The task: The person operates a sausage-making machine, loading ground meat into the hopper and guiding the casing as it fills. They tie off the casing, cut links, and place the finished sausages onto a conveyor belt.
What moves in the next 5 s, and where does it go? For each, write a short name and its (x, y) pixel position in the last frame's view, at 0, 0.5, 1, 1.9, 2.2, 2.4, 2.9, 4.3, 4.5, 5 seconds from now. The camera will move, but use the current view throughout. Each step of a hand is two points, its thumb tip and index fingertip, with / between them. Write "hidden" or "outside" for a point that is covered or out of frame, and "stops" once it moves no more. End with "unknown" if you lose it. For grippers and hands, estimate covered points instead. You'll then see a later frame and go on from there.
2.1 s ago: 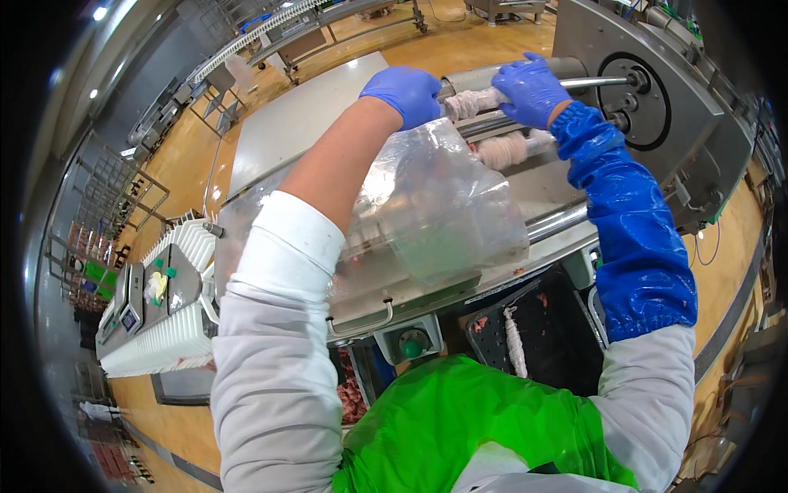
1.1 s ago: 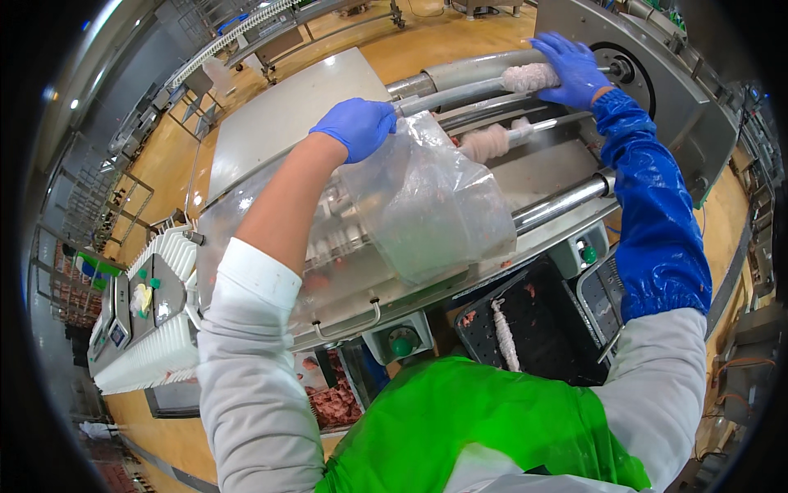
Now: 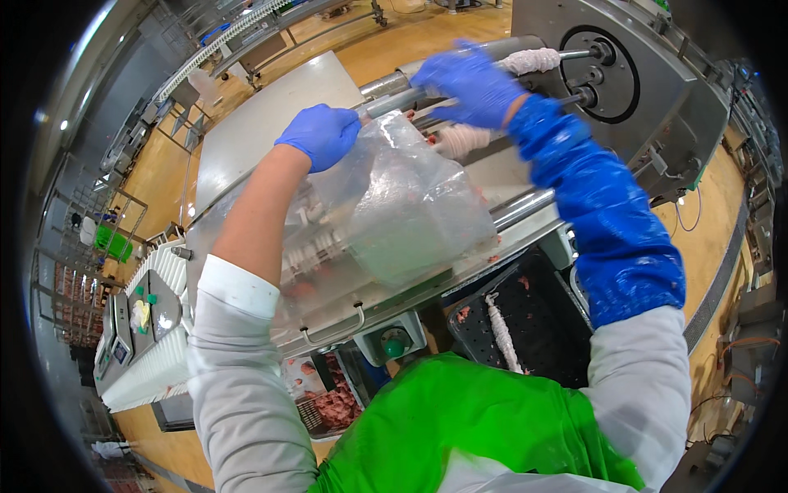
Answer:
pale bunched sausage casing: (531, 60) (523, 63) (455, 79) (472, 75) (472, 75) (472, 75) (485, 73) (433, 86) (448, 83) (442, 86)
left hand: (357, 124)/(347, 132) (359, 125)/(351, 133) (353, 130)/(346, 138) (323, 144)/(322, 147) (296, 154)/(297, 141) (353, 130)/(341, 106) (336, 130)/(323, 135) (388, 118)/(374, 102) (384, 114)/(381, 105) (383, 115)/(376, 109)
right hand: (449, 89)/(443, 73) (539, 52)/(547, 40) (500, 81)/(498, 67) (491, 137)/(486, 146) (551, 120)/(550, 108) (489, 90)/(488, 54) (521, 60)/(523, 52) (460, 89)/(444, 55) (482, 76)/(470, 56) (461, 85)/(455, 71)

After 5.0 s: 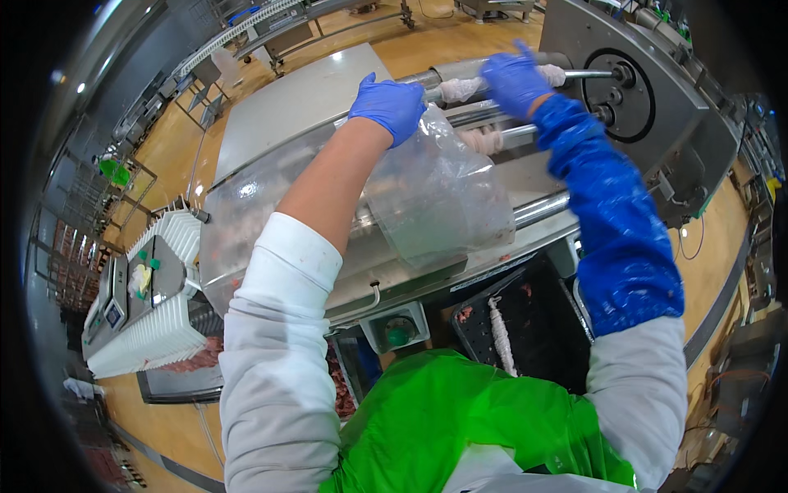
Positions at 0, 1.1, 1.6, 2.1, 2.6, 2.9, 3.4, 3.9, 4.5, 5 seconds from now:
pale bunched sausage casing: (480, 86) (532, 77) stops
left hand: (424, 104)/(416, 98) (289, 150)/(289, 106) (344, 280)/(323, 242) (319, 369)/(315, 356) (250, 304)/(254, 299) (259, 321)/(264, 319) (264, 352)/(262, 345) (242, 382)/(241, 375) (250, 399)/(249, 393) (256, 409)/(255, 403)
right hand: (497, 89)/(492, 74) (498, 145)/(486, 150) (508, 149)/(489, 150) (570, 170)/(568, 153) (588, 225)/(584, 201) (523, 320)/(519, 291) (447, 349)/(444, 325) (541, 219)/(544, 197) (493, 157)/(485, 130) (565, 177)/(581, 158)

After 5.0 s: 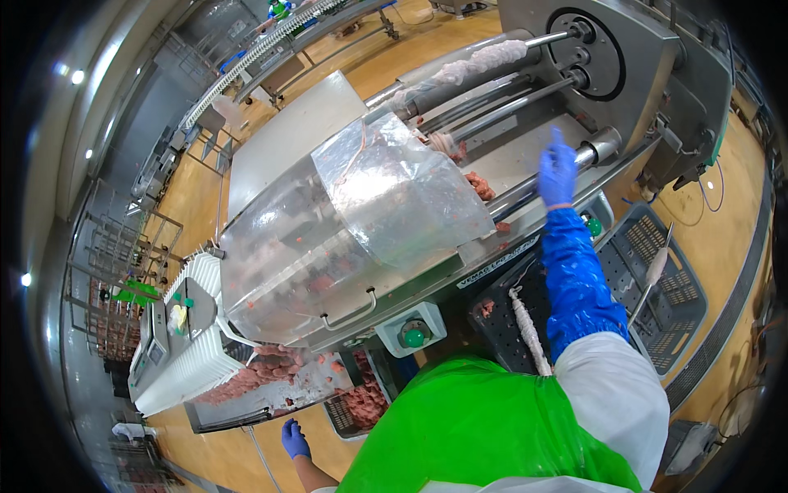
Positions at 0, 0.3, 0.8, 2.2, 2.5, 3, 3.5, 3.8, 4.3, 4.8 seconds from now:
left hand: (295, 425)/(294, 420) (312, 418)/(311, 414) (311, 403)/(311, 400) (331, 420)/(332, 419) (335, 420)/(335, 419) (339, 425)/(337, 424) (348, 439)/(347, 439) (355, 422)/(354, 421) (342, 401)/(341, 396) (323, 452)/(323, 444)
right hand: (545, 153)/(556, 129) (597, 215)/(617, 214) (591, 225)/(606, 212) (591, 224)/(605, 207) (592, 223)/(605, 207) (605, 212)/(609, 203) (603, 212)/(614, 199) (603, 225)/(621, 209) (503, 299)/(495, 294) (282, 378)/(276, 365)

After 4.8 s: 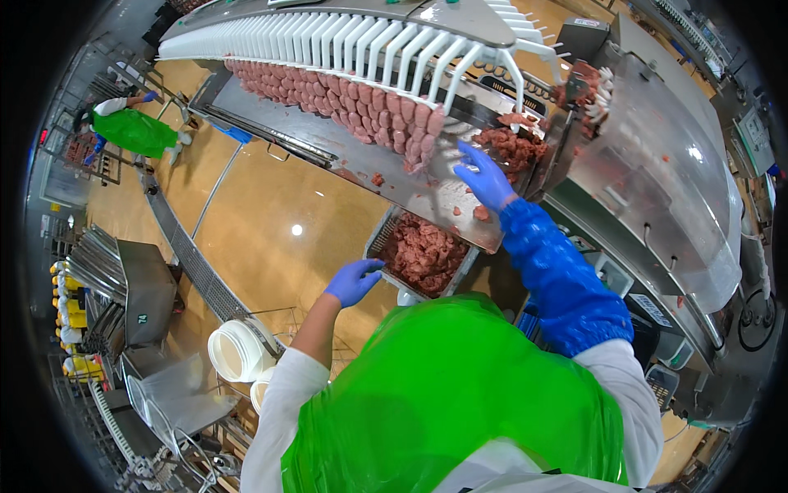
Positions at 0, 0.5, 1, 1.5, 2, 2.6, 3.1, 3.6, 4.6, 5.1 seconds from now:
string of pink sausage links: (425, 142) (442, 157) (418, 191) (387, 214) (369, 247) (391, 236) (416, 224) (414, 191) (428, 148) (385, 162)
left hand: (380, 275)/(382, 264) (387, 212)/(392, 185) (434, 208)/(429, 224) (365, 280)/(371, 294) (312, 333)/(321, 331) (359, 315)/(363, 307) (420, 203)/(429, 211) (396, 202)/(408, 202) (424, 110)/(444, 115) (378, 97)/(388, 115)
right hand: (461, 170)/(463, 151) (462, 145)/(463, 150) (445, 203)/(448, 197) (477, 192)/(479, 186) (422, 262)/(421, 260) (378, 285)/(375, 297) (437, 295)/(437, 305) (455, 126)/(449, 130) (434, 193)/(431, 200) (446, 204)/(437, 202)

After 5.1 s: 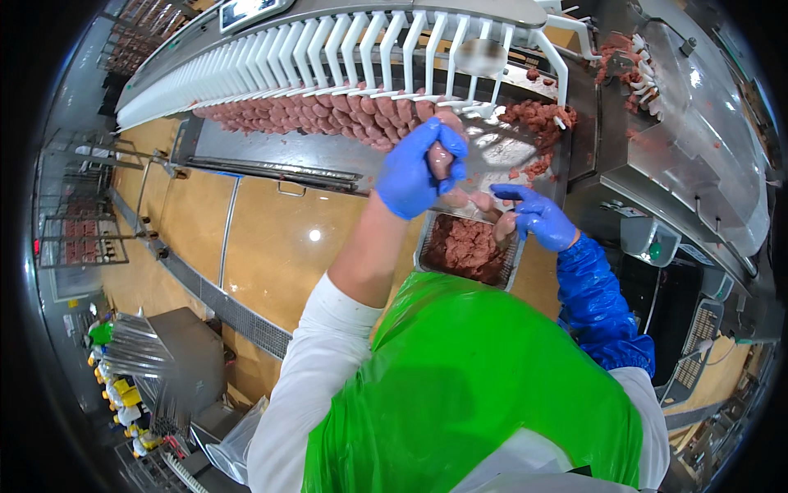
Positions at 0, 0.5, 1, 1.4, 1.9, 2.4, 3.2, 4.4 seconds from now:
string of pink sausage links: (453, 195) (338, 230) (366, 209) (430, 179) (413, 142) (399, 145) (427, 162) (398, 183)
left hand: (427, 121)/(447, 142) (232, 174)/(245, 192) (324, 154)/(334, 168) (442, 175)/(452, 160) (432, 137)/(448, 150) (401, 127)/(412, 137) (403, 170)/(416, 158) (415, 179)/(417, 189)
right hand: (518, 217)/(507, 216) (591, 234)/(591, 228) (565, 245)/(559, 234) (448, 172)/(447, 153) (391, 195)/(400, 140) (426, 159)/(417, 124) (427, 178)/(411, 151) (417, 181)/(426, 182)

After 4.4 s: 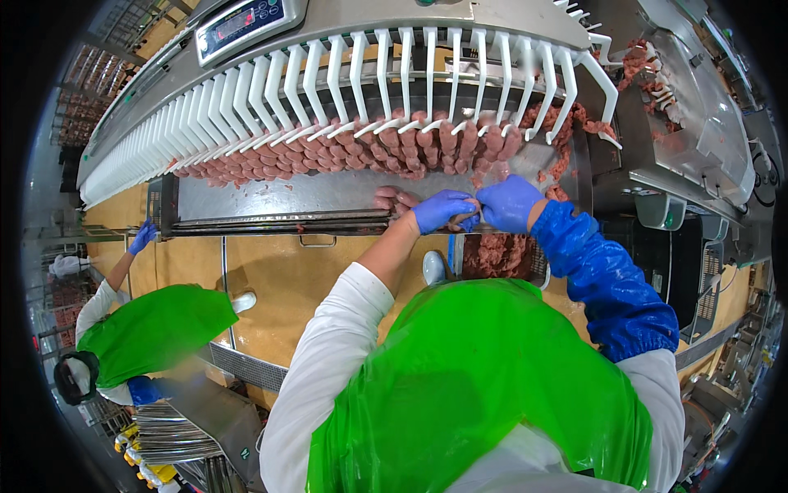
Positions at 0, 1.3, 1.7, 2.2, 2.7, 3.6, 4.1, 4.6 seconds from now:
string of pink sausage links: (458, 216) (448, 200) (459, 207) (467, 204) (519, 169) outside outside outside
left hand: (474, 208)/(475, 217) (466, 197)/(458, 192) (444, 200)/(440, 197) (436, 210)/(436, 194) (485, 168)/(491, 156) unknown
right hand: (483, 211)/(488, 209) (466, 189)/(471, 187) (484, 199)/(483, 196) (509, 183)/(506, 193) (622, 142)/(614, 162) (590, 221)/(580, 214) (621, 252)/(615, 243) (602, 243)/(596, 243)

